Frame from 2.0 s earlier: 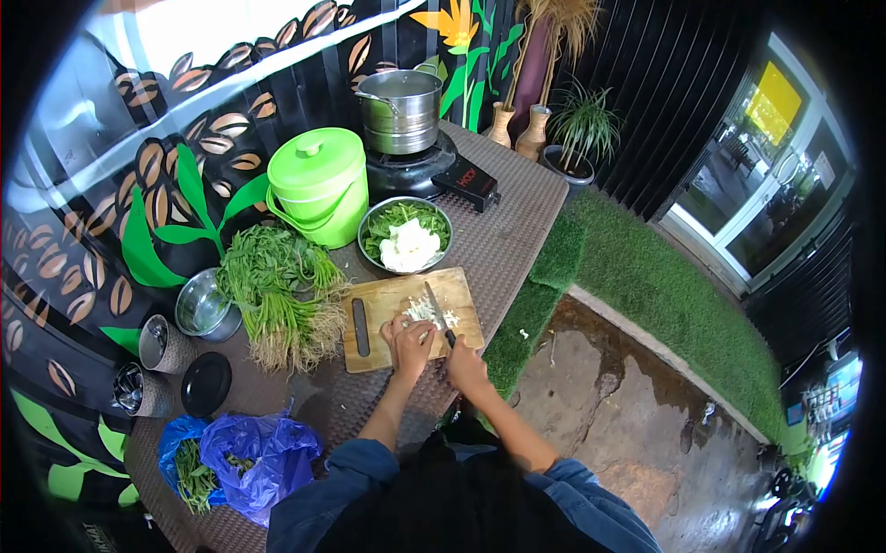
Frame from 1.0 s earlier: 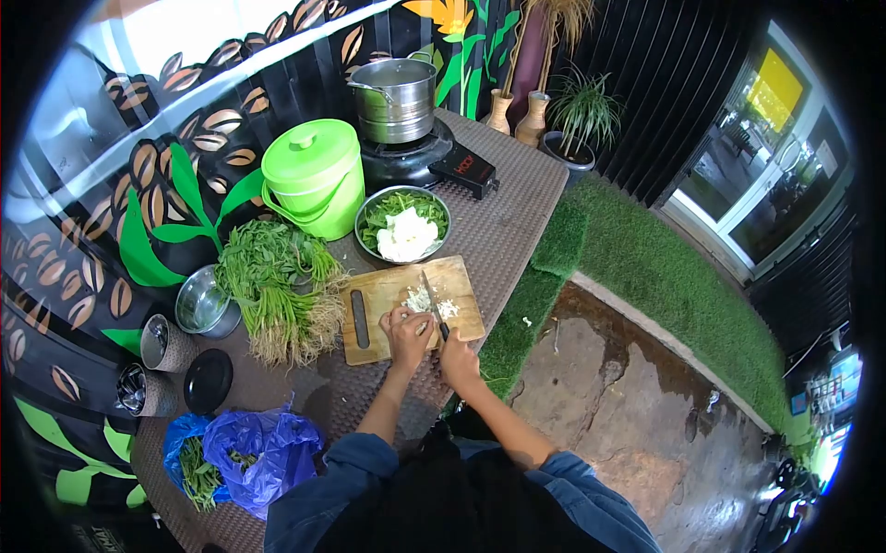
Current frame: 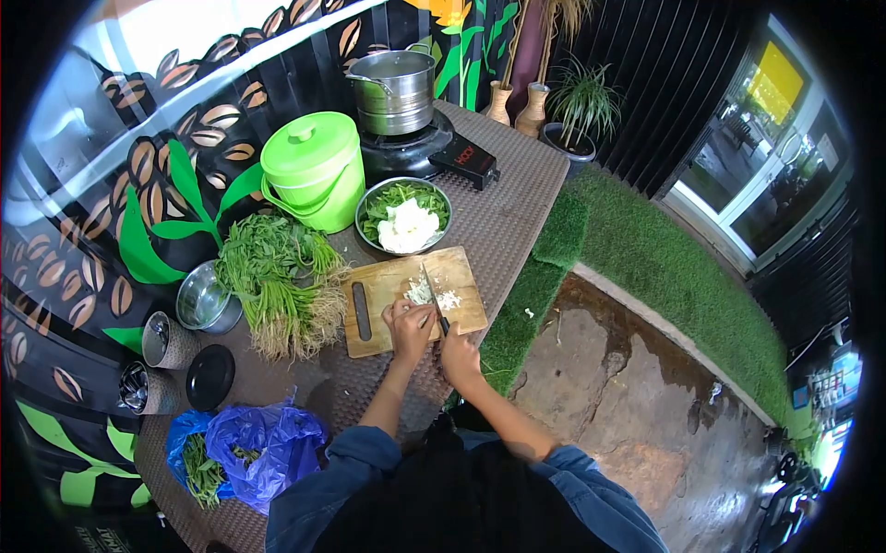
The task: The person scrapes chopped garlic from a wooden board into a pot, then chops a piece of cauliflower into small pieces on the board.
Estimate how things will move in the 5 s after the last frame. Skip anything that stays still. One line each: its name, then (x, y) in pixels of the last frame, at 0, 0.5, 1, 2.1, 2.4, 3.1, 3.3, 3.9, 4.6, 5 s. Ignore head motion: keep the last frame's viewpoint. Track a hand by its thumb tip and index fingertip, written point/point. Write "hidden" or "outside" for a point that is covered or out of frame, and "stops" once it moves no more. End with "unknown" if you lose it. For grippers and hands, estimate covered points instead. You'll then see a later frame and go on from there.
left hand: (435, 310)/(432, 307) (435, 311)/(433, 308) (429, 305)/(426, 303) (427, 295)/(426, 287) (430, 298)/(430, 291) (431, 300)/(429, 296) stops
right hand: (450, 333)/(457, 329) (445, 330)/(457, 325) (455, 318)/(468, 319) (455, 320)/(467, 325) (450, 322)/(463, 326) (445, 317)/(458, 324) (441, 318)/(456, 321) (439, 322)/(454, 324) (442, 316)/(459, 314) (437, 312)/(453, 314)

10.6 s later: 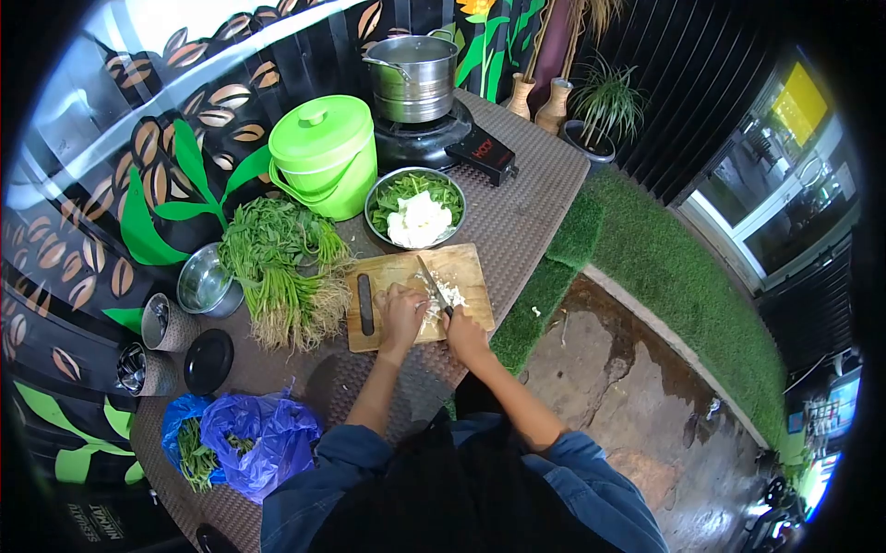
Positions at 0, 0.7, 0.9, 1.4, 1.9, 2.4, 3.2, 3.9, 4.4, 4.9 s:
black-handled kitchen knife: (435, 285) (438, 300) (435, 290) (436, 295) (435, 296) (429, 295) (431, 297) (437, 295) (441, 297) (443, 301)
left hand: (428, 302)/(427, 299) (427, 301)/(426, 299) (428, 302)/(424, 300) (428, 302)/(424, 299) (426, 303)/(424, 301) (426, 303)/(423, 301) (425, 301)/(421, 300) (425, 321)/(421, 313) (427, 316)/(426, 307) (432, 315)/(427, 308)

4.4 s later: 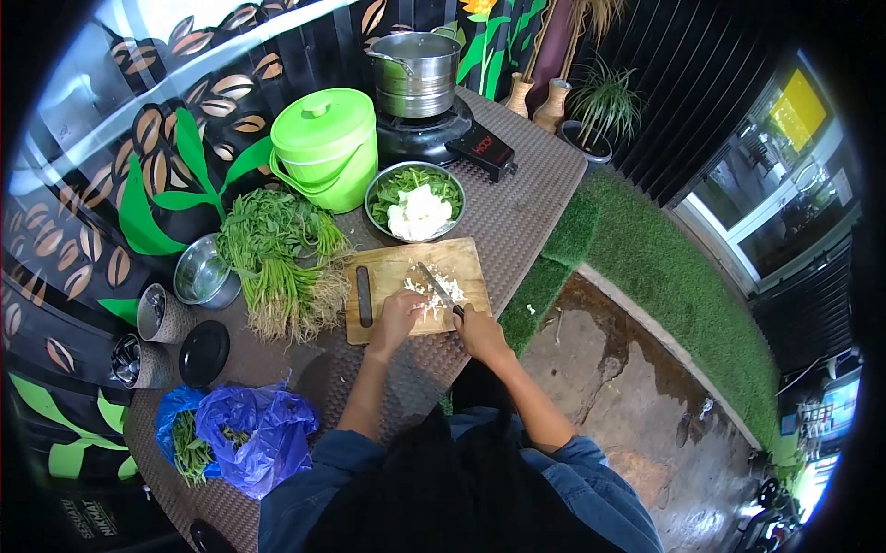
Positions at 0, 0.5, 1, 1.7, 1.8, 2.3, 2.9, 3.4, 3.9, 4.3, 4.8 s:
right hand: (455, 313)/(469, 313) (451, 320)/(464, 320) (453, 312)/(467, 316) (454, 311)/(468, 312) (449, 319)/(463, 320) (443, 315)/(458, 317) (448, 309)/(463, 311) (443, 311)/(459, 312) (438, 318)/(454, 322) stops

